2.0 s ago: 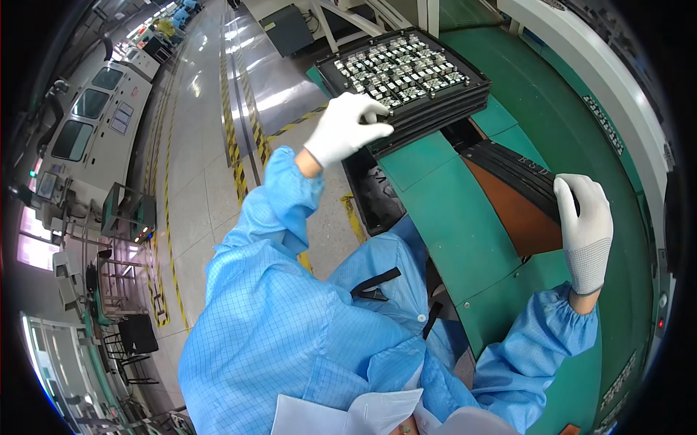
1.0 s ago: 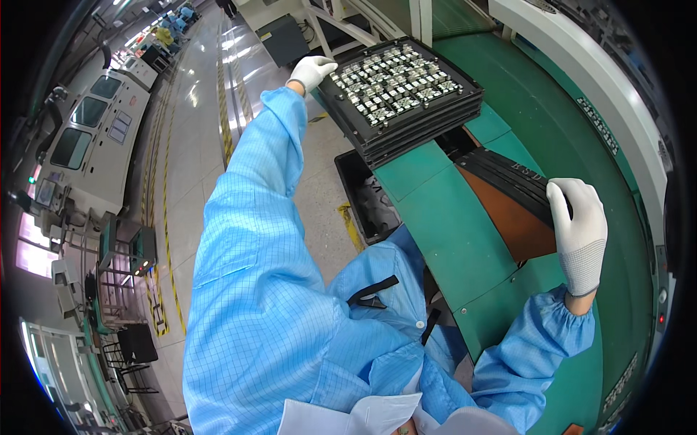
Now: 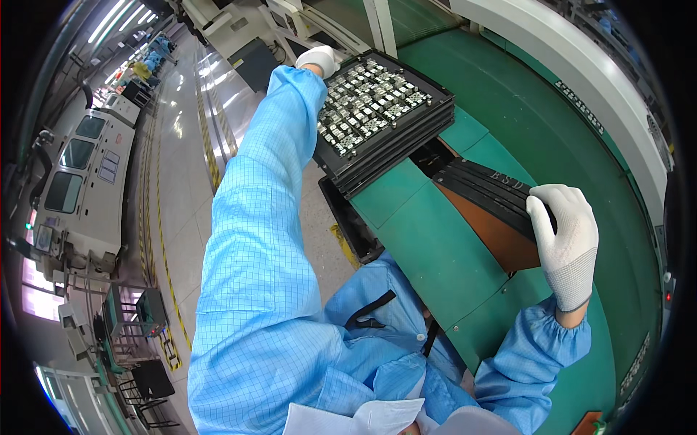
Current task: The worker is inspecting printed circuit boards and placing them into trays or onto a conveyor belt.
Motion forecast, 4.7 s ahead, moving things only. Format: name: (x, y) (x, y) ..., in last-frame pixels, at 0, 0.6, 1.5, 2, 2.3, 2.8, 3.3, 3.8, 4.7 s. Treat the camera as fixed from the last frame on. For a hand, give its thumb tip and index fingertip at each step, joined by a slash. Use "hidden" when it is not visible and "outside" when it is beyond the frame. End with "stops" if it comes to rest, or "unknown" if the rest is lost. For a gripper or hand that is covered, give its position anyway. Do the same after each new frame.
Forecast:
left hand: (338, 64)/(332, 61) (365, 55)/(350, 52) (397, 62)/(396, 57) (410, 134)/(388, 111) (399, 132)/(396, 114) (432, 116)/(422, 94) (428, 103)/(427, 82) (317, 133)/(317, 127) (331, 117)/(328, 113)

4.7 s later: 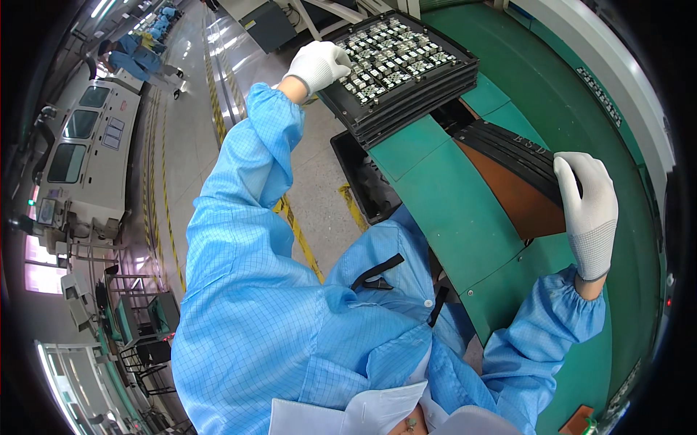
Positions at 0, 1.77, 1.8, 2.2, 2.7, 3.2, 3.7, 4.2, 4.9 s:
black printed circuit board (half panel): (414, 53) (417, 48) (417, 48) (406, 51) (355, 33) (390, 41) (469, 89) (408, 91) (382, 81)
black printed circuit board (half panel): (368, 70) (360, 64) (360, 64) (355, 65) (358, 74) (348, 3) (441, 44) (405, 33) (389, 25)
left hand: (345, 70)/(343, 67) (366, 52)/(361, 46) (364, 50)/(360, 45) (361, 51)/(355, 45) (375, 57)/(368, 50) (302, 15)/outside (435, 57)/(438, 42) (396, 41)/(387, 29) (362, 33)/(367, 22)
right hand: (565, 164)/(566, 163) (561, 163)/(563, 162) (561, 163)/(563, 162) (513, 140)/(528, 111) (395, 84)/(380, 62) (453, 56)/(455, 44) (587, 157)/(588, 138) (614, 218)/(606, 179) (581, 190)/(573, 151)

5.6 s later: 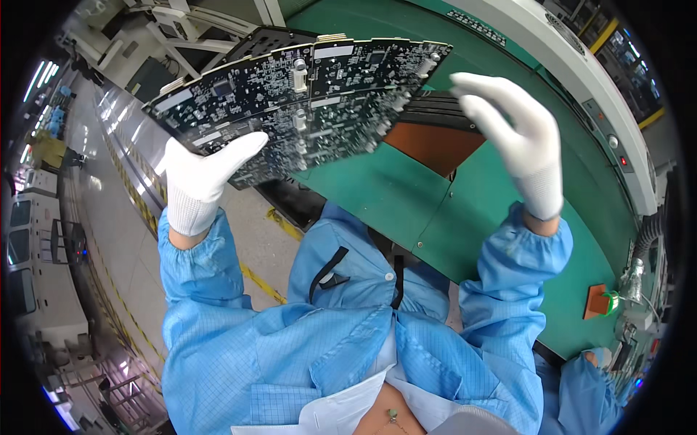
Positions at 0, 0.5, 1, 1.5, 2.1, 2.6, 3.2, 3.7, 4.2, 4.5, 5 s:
black printed circuit board (half panel): (365, 92) (343, 107) (244, 89) (334, 55) (383, 49) (380, 49) (310, 77) (370, 150) (534, 207) (524, 233) (530, 244)
black printed circuit board (half panel): (245, 117) (248, 141) (195, 160) (268, 130) (390, 98) (390, 100) (332, 120) (271, 135) (461, 201) (465, 225) (497, 228)
thin circuit board edge strip: (433, 67) (407, 64) (344, 93) hidden hidden hidden hidden hidden hidden hidden hidden
left hand: (258, 141)/(246, 119) (262, 158)/(254, 142) (191, 172)/(181, 149) (255, 124)/(252, 107) (346, 182)/(352, 171) (345, 182)/(351, 172) (351, 186)/(356, 176) (361, 209)/(365, 191) (419, 201)/(439, 166) (473, 212)/(477, 202) (499, 241)/(507, 223)
right hand: (474, 103)/(466, 84) (406, 90)/(409, 86) (355, 88)/(361, 74) (381, 41)/(386, 29) outside outside (344, 70)/(353, 50) (488, 219)/(484, 179) (544, 268)/(549, 249) (524, 285)/(536, 267) (546, 249)/(558, 244)

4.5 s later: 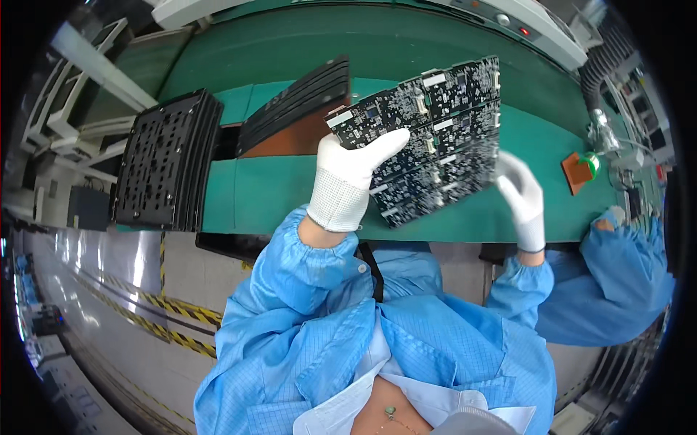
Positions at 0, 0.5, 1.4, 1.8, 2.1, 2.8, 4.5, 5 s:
black printed circuit board (half panel): (466, 125) (480, 132) (502, 84) (476, 60) (483, 57) stops
black printed circuit board (half panel): (394, 152) (428, 136) (430, 146) (419, 153) (417, 149) (424, 53) (443, 43) (443, 43)
left hand: (398, 136)/(398, 125) (444, 148)/(442, 126) (405, 123)/(413, 103) (396, 123)/(404, 120) (391, 118)/(403, 115) (386, 115)/(404, 112) (377, 106)/(391, 109) (378, 104)/(394, 108)
right hand: (502, 179)/(504, 155) (499, 127)/(508, 115) (542, 96)/(539, 98) (499, 73)/(489, 77) (491, 106)/(480, 108) (445, 65)/(441, 64) (382, 105)/(378, 110) (383, 104)/(378, 108)

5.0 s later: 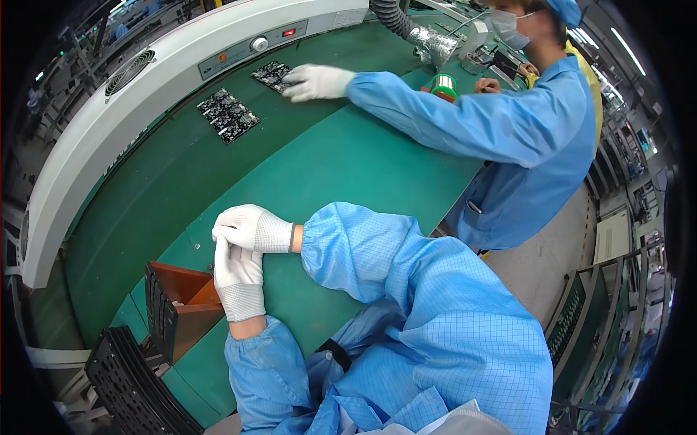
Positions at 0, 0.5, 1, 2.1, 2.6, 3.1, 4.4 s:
left hand: (216, 237)/(232, 223) (220, 237)/(231, 223) (216, 240)/(227, 226) (203, 247)/(219, 231) (200, 251)/(213, 236) (198, 251)/(211, 236) unknown

